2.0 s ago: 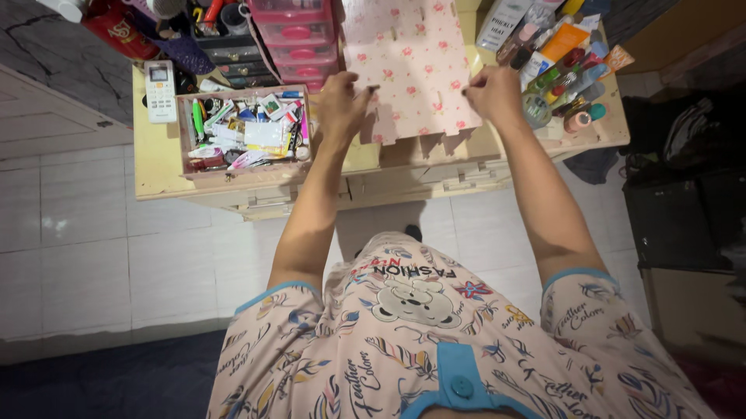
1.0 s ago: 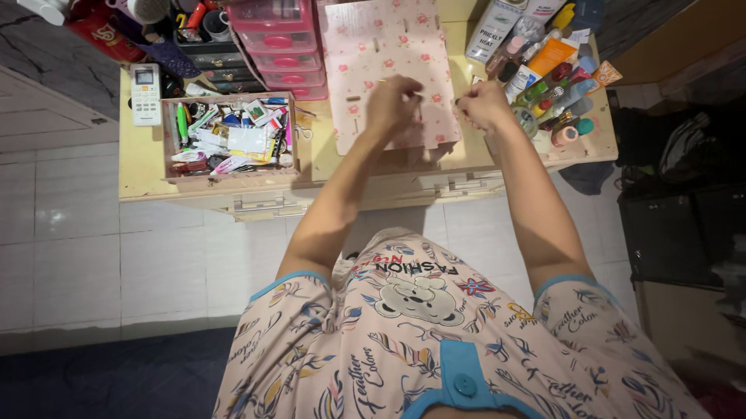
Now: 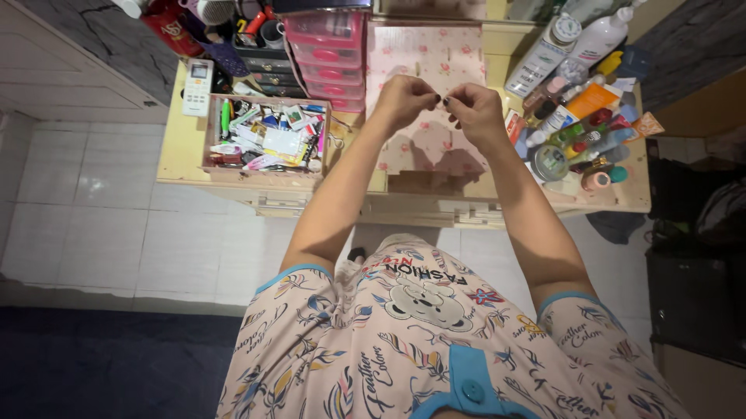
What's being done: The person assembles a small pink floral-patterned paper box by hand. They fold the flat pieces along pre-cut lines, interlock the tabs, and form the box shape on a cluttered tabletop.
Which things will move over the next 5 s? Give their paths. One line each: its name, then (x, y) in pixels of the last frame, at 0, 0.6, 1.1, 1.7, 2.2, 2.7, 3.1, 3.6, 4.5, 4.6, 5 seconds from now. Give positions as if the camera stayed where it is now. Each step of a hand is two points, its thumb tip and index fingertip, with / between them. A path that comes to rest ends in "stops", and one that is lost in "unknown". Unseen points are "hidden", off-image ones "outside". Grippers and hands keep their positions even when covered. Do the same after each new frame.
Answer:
pink floral box: (425, 102) (425, 102) (425, 102) (425, 102) (443, 111) (446, 112) (437, 109) stops
left hand: (434, 94)/(435, 97) outside (410, 67)/(412, 62) (390, 134)/(391, 121) (391, 136)/(391, 123) (393, 137)/(391, 124) (411, 114)/(408, 105) (374, 33)/(376, 30) (396, 67)/(402, 63) (398, 80)/(404, 76) (397, 88)/(403, 86)
right hand: (447, 100)/(448, 103) (450, 131)/(457, 124) (469, 133)/(467, 128) (428, 137)/(427, 129) (414, 134)/(420, 133) (414, 129)/(416, 126) (422, 107)/(423, 106) (420, 60)/(420, 55) (428, 78)/(436, 74) (430, 75)/(438, 70) (430, 71)/(439, 64)

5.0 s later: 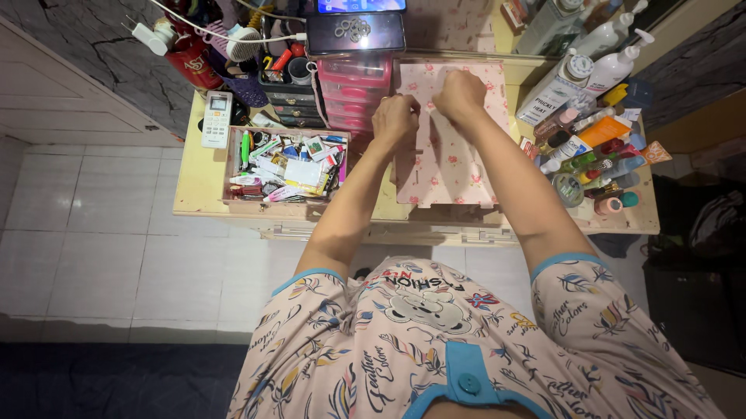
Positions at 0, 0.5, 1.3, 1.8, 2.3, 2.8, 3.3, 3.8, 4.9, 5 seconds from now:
left hand: (412, 113)/(418, 112) (433, 94)/(432, 89) (334, 7)/(334, 10) (431, 93)/(437, 87) (430, 103)/(432, 99) (431, 104)/(434, 102) (429, 103)/(433, 102) (442, 89)/(440, 85) (364, 33)/(358, 39) (381, 73)/(371, 82)
right hand: (441, 99)/(450, 92) (442, 93)/(445, 99) (468, 71)/(462, 65) (485, 82)/(491, 80) (478, 74)/(481, 71) (503, 84)/(510, 85) (485, 80)/(502, 73) (491, 78)/(495, 82) (476, 48)/(473, 41) (475, 44)/(472, 37)

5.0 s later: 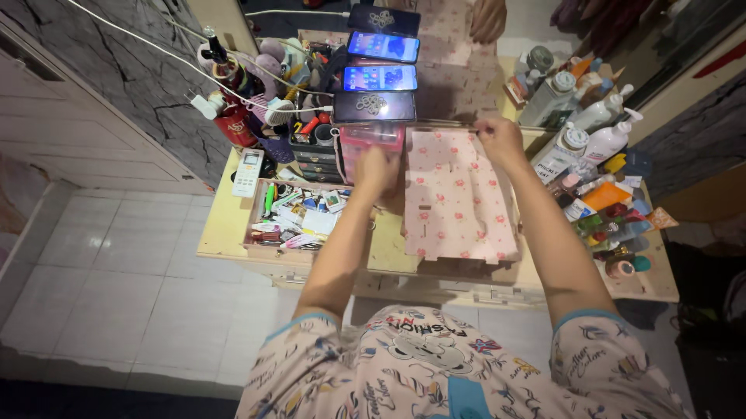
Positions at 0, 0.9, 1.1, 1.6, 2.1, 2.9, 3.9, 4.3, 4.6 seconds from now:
pink floral box: (458, 194) (451, 209) (464, 206) (486, 198) (484, 208) (487, 223) (481, 224) stops
left hand: (396, 151)/(387, 158) (413, 180)/(413, 174) (425, 177)/(428, 172) (437, 195)/(438, 191) (433, 225)/(432, 208) (432, 226)/(439, 212) (434, 212)/(441, 212) (415, 187)/(423, 182) (375, 112)/(375, 114)
right hand: (481, 129)/(477, 123) (489, 146)/(491, 142) (512, 146)/(519, 135) (549, 180)/(565, 164) (523, 234)/(543, 225) (514, 252)/(518, 242) (503, 246)/(505, 242) stops

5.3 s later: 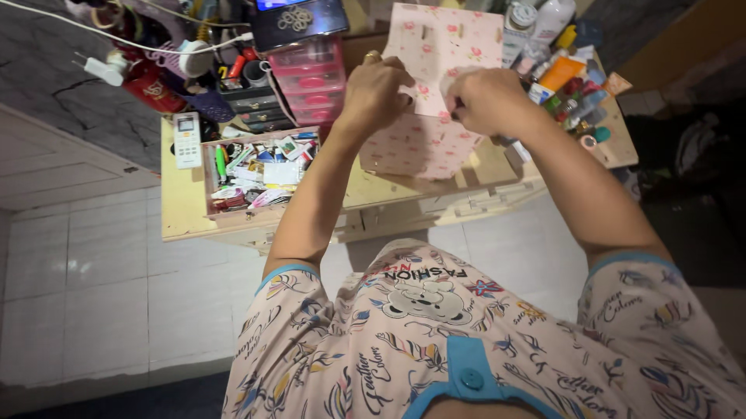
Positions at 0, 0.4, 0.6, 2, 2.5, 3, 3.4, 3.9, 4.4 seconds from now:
left hand: (401, 97)/(410, 85) (402, 96)/(409, 88) (456, 107)/(453, 96) (401, 76)/(401, 61) (403, 84)/(412, 75) (445, 87)/(446, 74) (346, 28)/(345, 27) (289, 12)/(285, 11) (424, 70)/(422, 61)
right hand: (461, 111)/(455, 110) (475, 115)/(468, 112) (476, 106)/(473, 104) (461, 86)/(453, 86) (461, 83)/(451, 84) (461, 82)/(460, 79) (478, 80)/(471, 73) (501, 100)/(491, 94) (488, 93)/(483, 92)

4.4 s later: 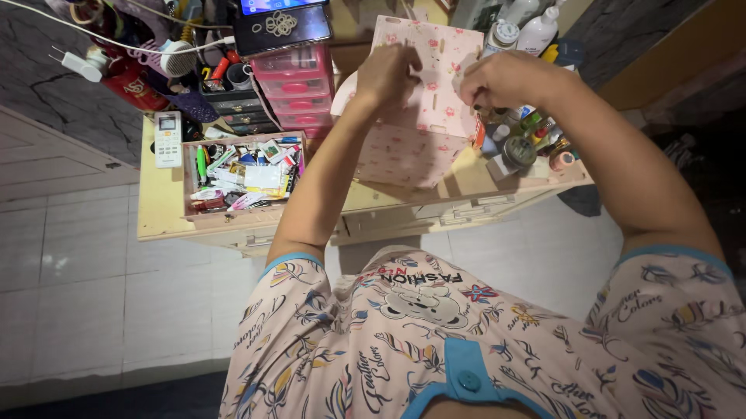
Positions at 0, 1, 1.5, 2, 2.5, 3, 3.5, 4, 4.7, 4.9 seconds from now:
left hand: (417, 78)/(416, 69) (393, 54)/(390, 50) (274, 22)/(262, 19) (335, 20)/(338, 16) (390, 55)/(389, 43) (381, 65)/(376, 51) (386, 61)/(386, 47) (407, 56)/(411, 49) (397, 62)/(401, 53) (404, 56)/(406, 43)
right hand: (478, 102)/(474, 101) (439, 71)/(433, 58) (432, 40)/(423, 36) (424, 42)/(418, 39) (419, 11)/(412, 8) (404, 21)/(403, 17) (464, 55)/(457, 50) (459, 48)/(451, 44) (455, 53)/(454, 45) (451, 54)/(450, 47)

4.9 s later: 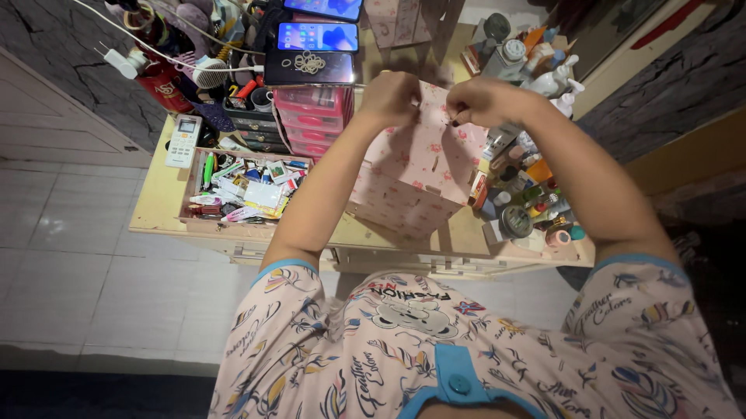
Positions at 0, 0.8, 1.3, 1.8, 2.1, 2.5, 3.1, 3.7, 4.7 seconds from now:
pink floral box: (417, 161) (420, 158) (420, 158) (422, 155) (423, 154) (431, 162) (431, 162) (431, 162) (468, 162)
left hand: (416, 113)/(420, 102) (308, 67)/(293, 60) (381, 71)/(380, 59) (459, 143)/(467, 121) (455, 147)/(464, 122) (458, 130)/(464, 111) (309, 60)/(308, 57) (350, 87)/(347, 91) (398, 127)/(395, 137)
right hand: (458, 120)/(458, 114) (492, 116)/(480, 109) (506, 126)/(498, 124) (504, 122)/(495, 120) (494, 122)/(491, 121) (479, 119)/(476, 114) (469, 106)/(467, 95) (513, 140)/(516, 135) (508, 158)/(512, 154)

